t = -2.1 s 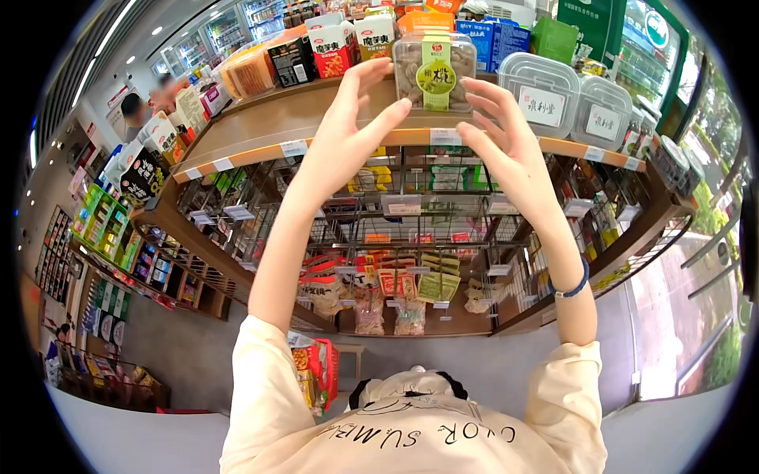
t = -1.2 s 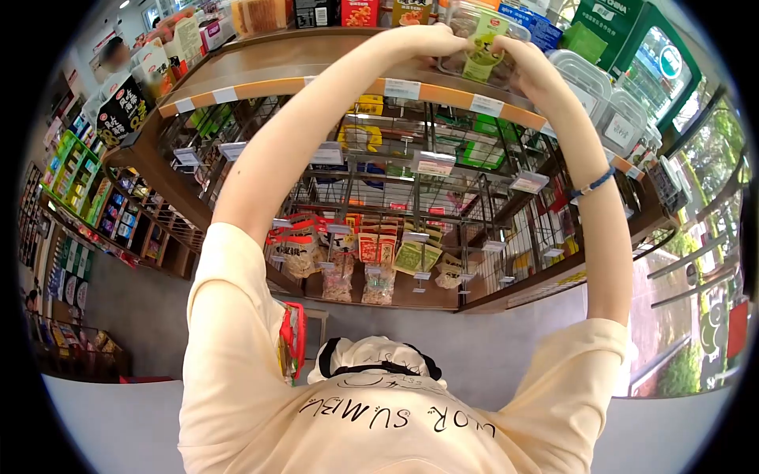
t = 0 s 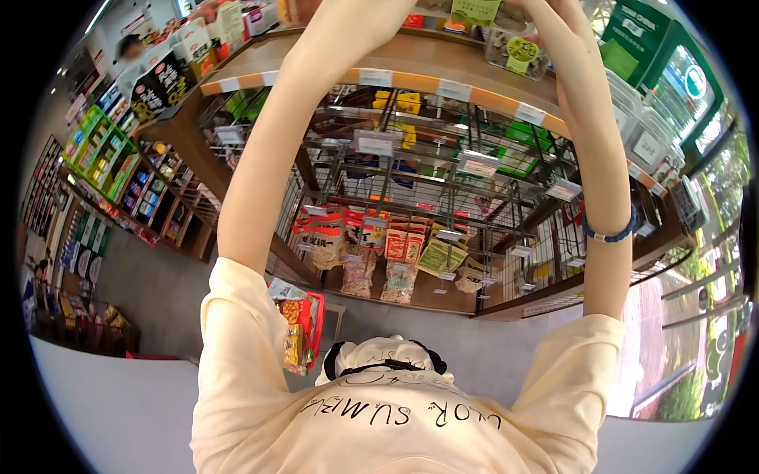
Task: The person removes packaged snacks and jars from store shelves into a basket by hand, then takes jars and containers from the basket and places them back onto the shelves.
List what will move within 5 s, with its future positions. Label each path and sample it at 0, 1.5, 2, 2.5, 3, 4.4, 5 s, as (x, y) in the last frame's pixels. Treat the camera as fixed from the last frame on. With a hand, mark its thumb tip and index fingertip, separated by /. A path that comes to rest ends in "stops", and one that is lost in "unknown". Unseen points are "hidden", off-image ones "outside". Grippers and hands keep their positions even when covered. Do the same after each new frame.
clear snack box with green label: (477, 6) (236, 367) (230, 384) (225, 358) (215, 331) (223, 329) (223, 330)
left hand: outside (230, 380)/(227, 381) (226, 394)/(226, 395) (220, 366)/(225, 369) (213, 338)/(221, 345) (213, 342)/(226, 344) (256, 380)/(259, 374)
right hand: outside (247, 355)/(241, 338) (235, 381)/(229, 361) (227, 354)/(229, 335) (216, 331)/(218, 315) (229, 328)/(233, 310) (261, 367)/(259, 356)

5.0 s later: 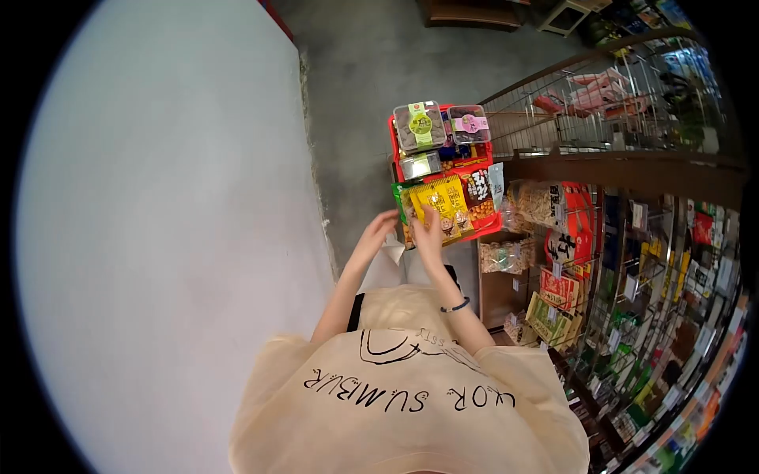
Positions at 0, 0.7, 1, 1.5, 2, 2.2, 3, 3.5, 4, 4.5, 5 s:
clear snack box with green label: hidden (685, 427) (685, 427) (685, 427) (685, 427) (687, 426) (692, 406) hidden hidden (642, 338) (504, 250)
left hand: (392, 222)/(397, 213) (461, 279)/(468, 272) (540, 347)/(548, 335) (574, 419)/(580, 424) (664, 460)/(672, 458) unknown
right hand: (413, 220)/(423, 206) (471, 278)/(475, 268) (525, 329)/(531, 321) (538, 399)/(547, 385) unknown

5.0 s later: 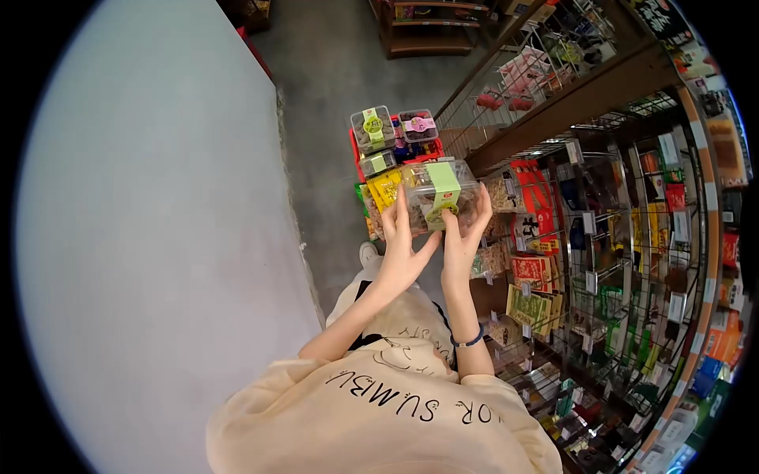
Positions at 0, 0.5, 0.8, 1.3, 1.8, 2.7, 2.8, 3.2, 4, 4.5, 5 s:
clear snack box with green label: (441, 196) (431, 172) (444, 153) (433, 120) (424, 119) stops
left hand: (433, 234)/(395, 185) (421, 193)/(386, 156) (443, 170)/(406, 141) (445, 128)/(407, 119) (436, 120)/(400, 119) (427, 126)/(398, 119) (424, 128)/(398, 118) (423, 131)/(397, 119) (441, 145)/(428, 126) (398, 244)/(400, 229) (360, 282)/(365, 264)
right hand: (446, 211)/(479, 184) (427, 177)/(459, 160) (447, 152)/(469, 135) (446, 115)/(452, 104) (433, 107)/(437, 100) (431, 116)/(437, 107) (432, 115)/(436, 108) (434, 116)/(435, 109) (454, 138)/(451, 137) (452, 238)/(449, 235) (418, 275)/(424, 266)

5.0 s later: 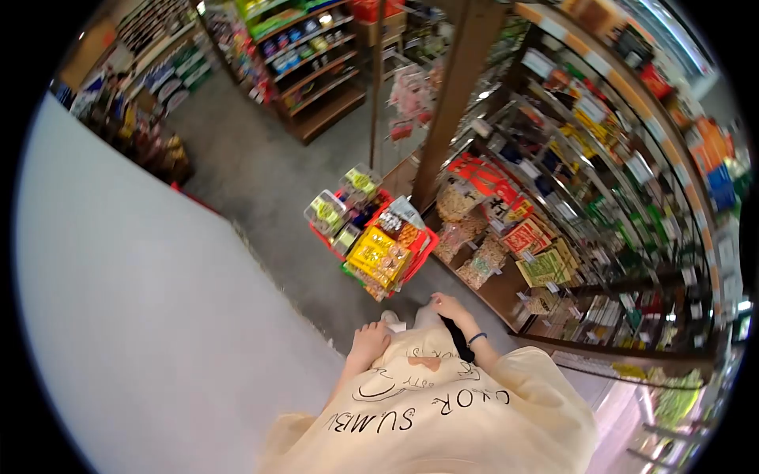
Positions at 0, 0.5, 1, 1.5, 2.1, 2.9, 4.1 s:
clear lidded tub with white label: hidden (727, 247) (727, 247) (727, 247) (727, 247) (727, 245) (719, 225)
left hand: (387, 337)/(383, 321) (442, 338)/(445, 319) (513, 374)/(521, 359) (567, 361)/(572, 349) (710, 298)/(714, 273) (727, 256)/(725, 232) (711, 261)/(726, 211)
right hand: (431, 304)/(432, 294) (486, 336)/(489, 327) (510, 377)/(512, 370) (588, 359)/(591, 348) (715, 318)/(721, 305) (731, 268)/(736, 260) (711, 252)/(732, 233)

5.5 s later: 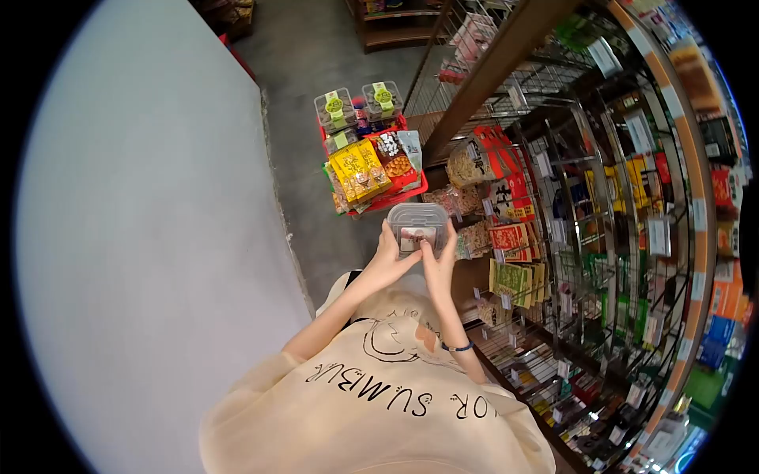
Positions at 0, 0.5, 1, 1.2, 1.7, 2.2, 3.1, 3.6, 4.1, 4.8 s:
clear lidded tub with white label: (417, 229) (372, 202) (382, 139) (388, 108) (387, 87) stops
left hand: (420, 253)/(391, 218) (380, 218)/(347, 202) (389, 146)/(367, 130) (392, 110)/(368, 105) (395, 87)/(365, 87) (394, 86)/(363, 85) (386, 98)/(358, 94) (384, 99)/(365, 96) (383, 103)/(369, 99) (330, 220)/(333, 210)
right hand: (425, 242)/(447, 220) (390, 208)/(398, 183) (397, 141)/(407, 125) (404, 113)/(412, 98) (402, 88)/(407, 82) (398, 83)/(403, 81) (396, 93)/(401, 85) (399, 91)/(402, 90) (405, 103)/(410, 103) (406, 234)/(409, 230)

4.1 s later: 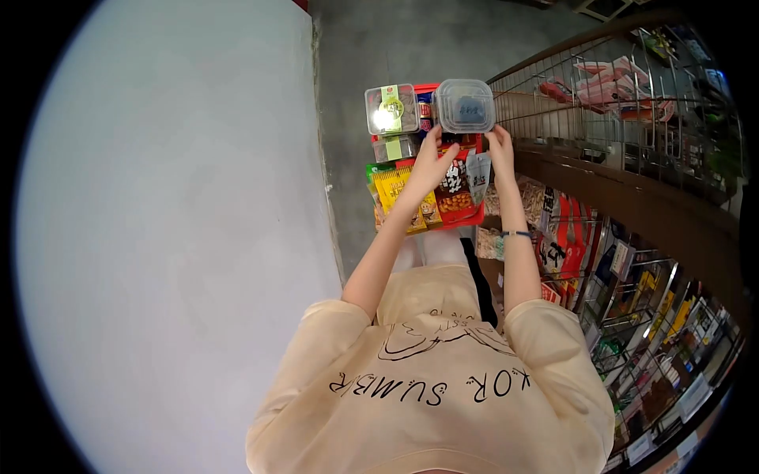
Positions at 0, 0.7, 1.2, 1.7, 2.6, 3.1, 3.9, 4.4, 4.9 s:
left hand: (457, 145)/(439, 124) (362, 277)/(368, 260) (344, 291)/(357, 282) (406, 347)/(415, 337) (443, 473)/(453, 468) outside outside outside outside
right hand: (487, 131)/(494, 125) (444, 264)/(449, 256) (424, 318)/(427, 316) (409, 350)/(411, 344) (421, 417)/(430, 414) outside outside outside outside

